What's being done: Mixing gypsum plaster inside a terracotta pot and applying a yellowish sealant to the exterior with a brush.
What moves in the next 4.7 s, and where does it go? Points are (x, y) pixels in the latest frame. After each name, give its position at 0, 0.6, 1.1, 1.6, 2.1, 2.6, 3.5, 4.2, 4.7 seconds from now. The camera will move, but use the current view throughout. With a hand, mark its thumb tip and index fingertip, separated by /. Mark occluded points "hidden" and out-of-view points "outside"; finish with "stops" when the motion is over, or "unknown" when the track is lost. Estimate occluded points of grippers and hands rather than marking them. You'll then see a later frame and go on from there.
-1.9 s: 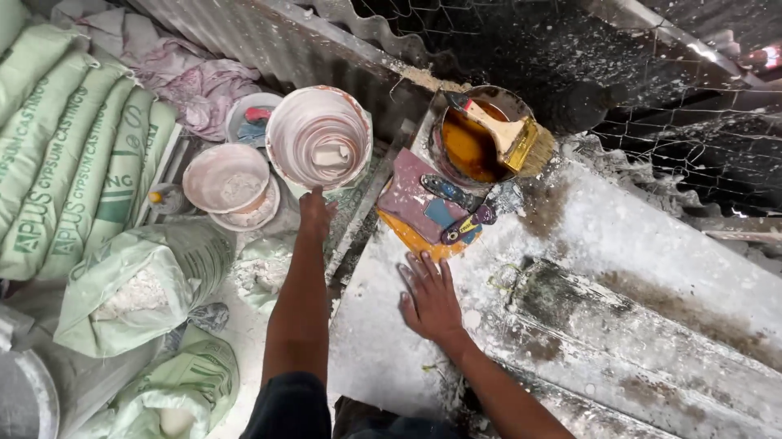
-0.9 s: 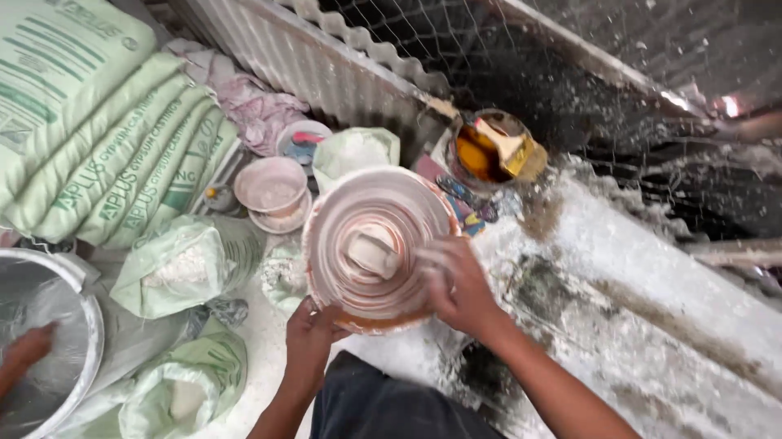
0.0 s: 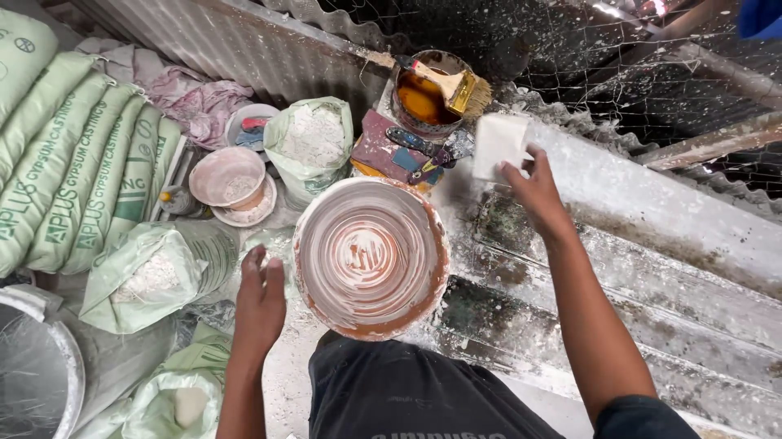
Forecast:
large plaster-coated terracotta pot: (369, 257) (366, 256) (377, 254) (385, 251) (382, 266) (383, 263) (393, 261) (397, 276) (389, 269)
white plastic scoop: (500, 149) (519, 156) stops
purple and yellow handled scraper: (445, 156) (445, 156) (445, 156) (445, 156) (445, 156) (445, 156) (445, 156) (443, 152) (364, 132)
left hand: (272, 260)/(259, 246) (306, 208)/(297, 196) (357, 211)/(328, 188) (299, 186)/(282, 169) (383, 208)/(356, 190) (353, 220)/(329, 189) (362, 233)/(348, 205) (429, 182)/(438, 172) (357, 167)/(347, 138)
right hand: (504, 165)/(525, 147) (503, 170)/(550, 162) (410, 235)/(424, 205) (439, 221)/(430, 185) (417, 215)/(410, 181) (415, 205)/(409, 185) (443, 240)/(449, 211) (455, 241)/(451, 225) (458, 227)/(446, 219)

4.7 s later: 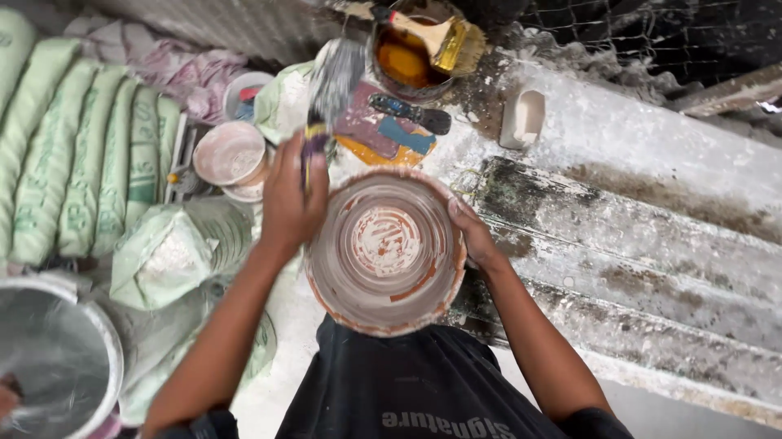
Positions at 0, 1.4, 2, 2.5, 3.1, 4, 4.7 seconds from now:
large plaster-coated terracotta pot: (385, 250) (380, 271) (375, 266) (375, 274) (383, 272) (372, 283) (376, 271)
purple and yellow handled scraper: (320, 119) (350, 268) (400, 288) (361, 266) (409, 291) (365, 287) (403, 294)
left hand: (318, 160)/(303, 128) (356, 282)/(344, 252) (404, 296)/(412, 262) (369, 271)/(363, 241) (415, 295)/(427, 258) (377, 269)/(378, 255) (413, 301)/(432, 272)
right hand: (454, 204)/(443, 194) (378, 193)/(370, 189) (434, 205)/(422, 191) (386, 198)/(368, 187) (369, 190)/(358, 190) (351, 197)/(342, 205) (436, 209)/(415, 203)

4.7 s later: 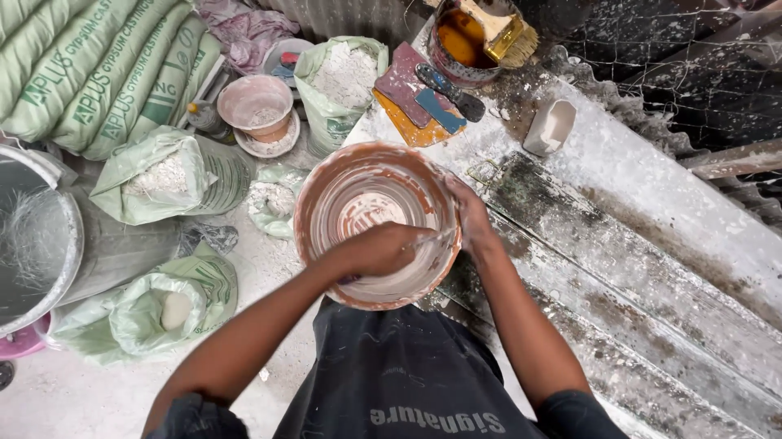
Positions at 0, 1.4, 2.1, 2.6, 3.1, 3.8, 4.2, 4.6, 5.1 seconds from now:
purple and yellow handled scraper: (404, 241) (379, 221) (394, 240) (372, 226) (412, 239) (378, 199) (402, 217) (396, 230) (404, 226)
left hand: (410, 254)/(435, 233) (387, 217)/(394, 178) (409, 234)/(426, 215) (416, 224)/(423, 217) (435, 231)/(446, 226) (388, 181)/(385, 185) (411, 198)/(415, 184) (408, 218)/(418, 191) (417, 219)/(433, 197)
right hand: (454, 178)/(433, 171) (412, 119)/(391, 139) (417, 144)/(402, 145) (397, 136)/(383, 147) (392, 140)/(384, 155) (394, 144)/(384, 148) (378, 126)/(370, 154) (376, 129)/(370, 145) (468, 214)/(461, 202)

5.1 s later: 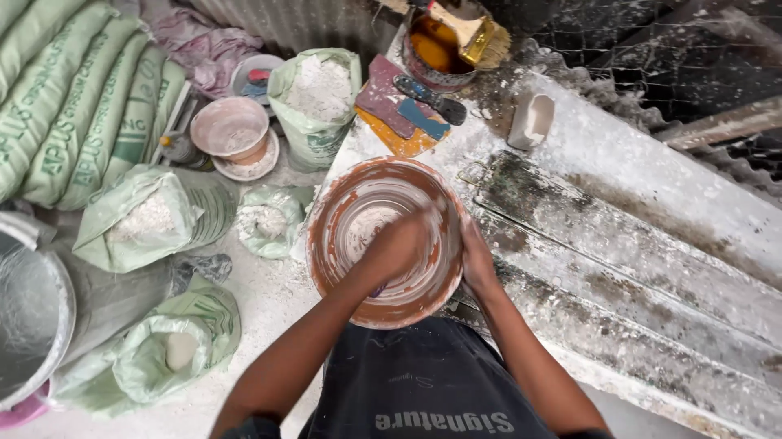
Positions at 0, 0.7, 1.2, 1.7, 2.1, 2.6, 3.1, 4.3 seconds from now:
large plaster-coated terracotta pot: (387, 241) (359, 217) (366, 224) (361, 221) (365, 224) (360, 217) (357, 216) (350, 222)
purple and yellow handled scraper: (409, 240) (357, 197) (388, 215) (348, 195) (396, 235) (374, 221) (352, 202) (376, 224)
left hand: (421, 232)/(433, 208) (368, 178)/(367, 189) (395, 198)/(403, 184) (355, 186)/(357, 154) (398, 217)/(408, 182) (391, 215)/(402, 201) (367, 199)/(363, 209) (387, 192)/(389, 189)
right hand: (468, 218)/(458, 205) (395, 140)/(386, 142) (394, 141)/(380, 148) (397, 125)/(378, 141) (426, 169)/(416, 163) (414, 157)/(410, 148) (410, 154)/(404, 148) (394, 152)/(390, 146)

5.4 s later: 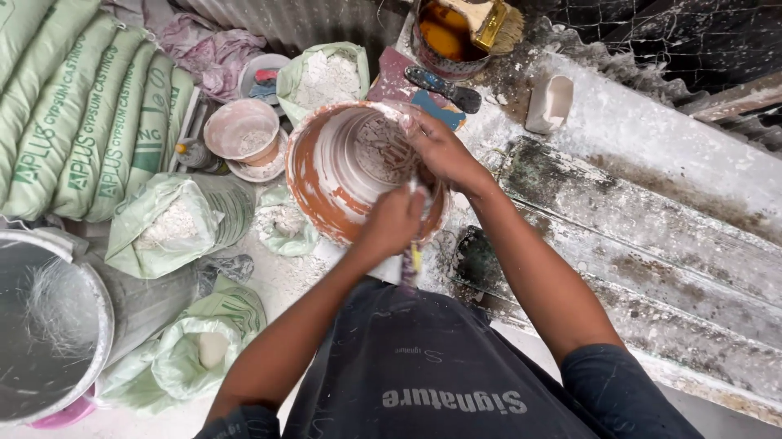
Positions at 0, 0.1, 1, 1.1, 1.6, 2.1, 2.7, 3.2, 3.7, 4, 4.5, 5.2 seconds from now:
large plaster-coated terracotta pot: (367, 173) (365, 170) (351, 171) (349, 172) (346, 159) (348, 167) (338, 175) (341, 177) (418, 211) (403, 221) stops
purple and yellow handled scraper: (412, 229) (399, 251) (355, 232) (341, 228) (324, 229) (305, 208) (288, 178) (295, 218) (408, 227) (394, 204) (413, 241) (414, 221)
left hand: (417, 203)/(411, 221) (418, 214)/(412, 216) (375, 222)/(368, 225) (368, 225)/(361, 225) (347, 212)/(344, 211) (311, 190)/(315, 188) (299, 192)/(301, 185) (315, 206)/(305, 205) (422, 204)/(415, 199) (398, 194)/(398, 190) (425, 235)/(420, 237) (425, 216)/(421, 221)
right hand: (402, 125)/(390, 110) (400, 113)/(387, 102) (349, 104)/(355, 92) (344, 104)/(349, 94) (349, 88)/(348, 82) (350, 99)/(355, 85) (326, 114)/(327, 100) (346, 116)/(344, 107) (456, 148)/(455, 140) (440, 160)/(436, 147) (422, 148)/(405, 138) (417, 152)/(399, 139)

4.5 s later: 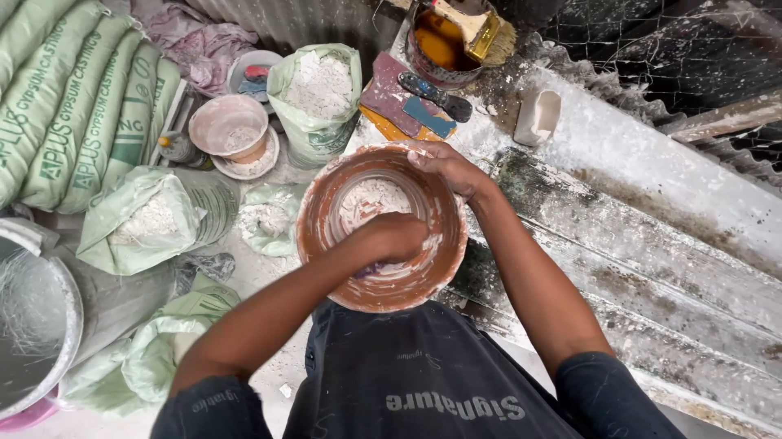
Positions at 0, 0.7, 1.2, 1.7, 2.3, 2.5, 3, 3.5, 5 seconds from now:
large plaster-coated terracotta pot: (381, 227) (386, 224) (380, 220) (378, 228) (403, 229) (412, 253) (398, 230) (385, 226) (377, 227)
purple and yellow handled scraper: (398, 248) (401, 228) (383, 202) (396, 225) (397, 258) (424, 289) (424, 220) (434, 227) (388, 225)
left hand: (411, 242)/(406, 244) (411, 224)/(407, 228) (402, 193)/(398, 194) (404, 193)/(394, 191) (398, 229)/(381, 209) (437, 271)/(429, 246) (419, 195)/(421, 188) (411, 222)/(407, 220) (418, 191)/(409, 186)
right hand: (411, 156)/(395, 145) (406, 160)/(388, 146) (409, 155)/(391, 144) (416, 168)/(401, 152) (474, 212)/(478, 181) (460, 221)/(452, 187) (420, 206)/(403, 186) (392, 191)/(372, 179) (352, 179)/(340, 172)

